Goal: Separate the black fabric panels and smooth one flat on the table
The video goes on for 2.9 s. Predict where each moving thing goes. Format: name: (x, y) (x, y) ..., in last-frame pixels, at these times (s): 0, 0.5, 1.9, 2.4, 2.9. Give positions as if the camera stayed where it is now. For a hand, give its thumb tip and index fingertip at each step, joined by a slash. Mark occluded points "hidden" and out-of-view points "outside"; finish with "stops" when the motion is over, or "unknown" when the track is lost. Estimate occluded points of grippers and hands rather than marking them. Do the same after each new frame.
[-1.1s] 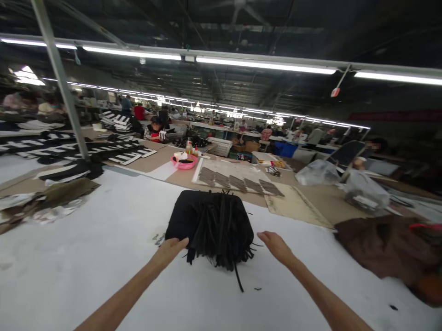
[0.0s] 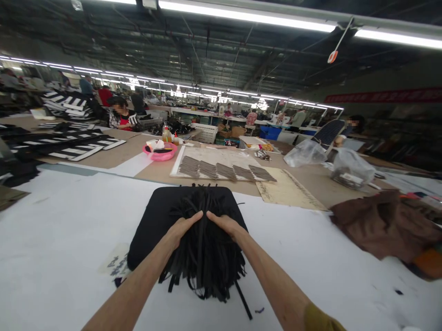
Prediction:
bundle of black fabric strips: (205, 244) (194, 251) (250, 297) stops
thin black fabric panel: (166, 216) (166, 216) (166, 216) (166, 216) (204, 222)
left hand: (200, 213)/(201, 222) (191, 217)/(198, 227) unknown
right hand: (211, 213)/(211, 220) (197, 214)/(195, 222) unknown

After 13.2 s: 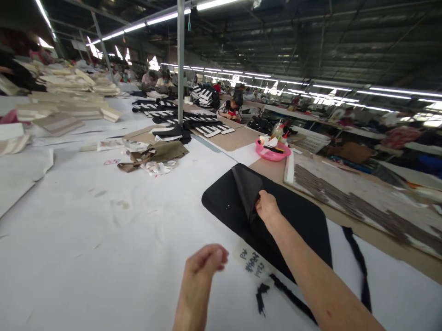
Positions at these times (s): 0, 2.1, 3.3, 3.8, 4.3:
rounded black fabric panel: (266, 216) hidden outside outside hidden
left hand: (222, 248)/(226, 253) (370, 176)/(350, 165) outside unknown
right hand: (257, 188)/(255, 192) outside unknown

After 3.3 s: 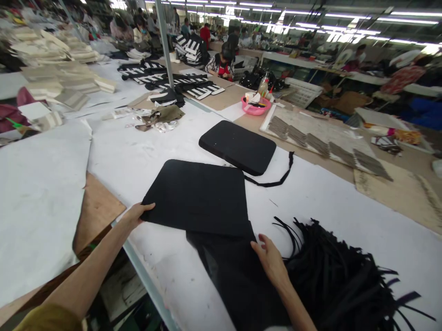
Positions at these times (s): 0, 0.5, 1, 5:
thin black fabric panel: (238, 280) (234, 288) (400, 296) (184, 219)
rounded black fabric panel: (199, 196) (187, 209) (188, 215) (119, 217)
left hand: (157, 206)/(157, 203) (141, 231)/(140, 229) (132, 260)/(124, 250) (164, 229)/(167, 230)
right hand: (251, 242)/(255, 236) (259, 278)/(254, 276) (287, 267)/(269, 233) unknown

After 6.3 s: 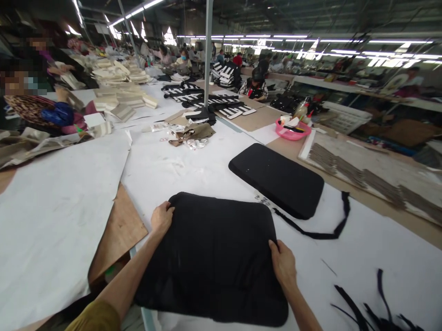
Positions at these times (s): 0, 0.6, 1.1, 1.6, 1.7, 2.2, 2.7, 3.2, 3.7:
left hand: (172, 207)/(172, 206) (175, 206)/(174, 206) (154, 255)/(152, 248) (152, 265)/(152, 251) (151, 265)/(152, 251) (149, 266)/(150, 252) (157, 268)/(160, 251) (208, 228)/(212, 216) unknown
right hand: (271, 240)/(270, 248) (271, 241)/(272, 246) (286, 293)/(283, 291) (283, 289)/(284, 281) (282, 291)/(283, 278) (285, 297)/(283, 279) (291, 287)/(290, 268) (218, 228)/(215, 216) (259, 221)/(264, 211)

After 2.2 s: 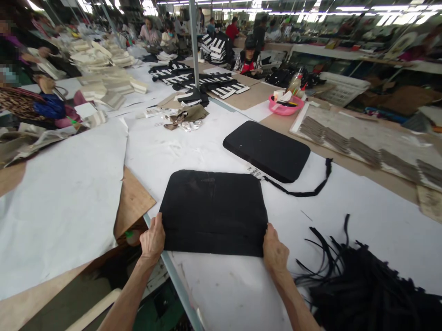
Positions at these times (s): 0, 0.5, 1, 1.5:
left hand: (160, 224)/(160, 216) (166, 221)/(167, 211) (205, 194)/(209, 185) unknown
right hand: (268, 235)/(267, 225) (270, 225)/(271, 214) (214, 193)/(211, 185) (249, 186)/(253, 178)

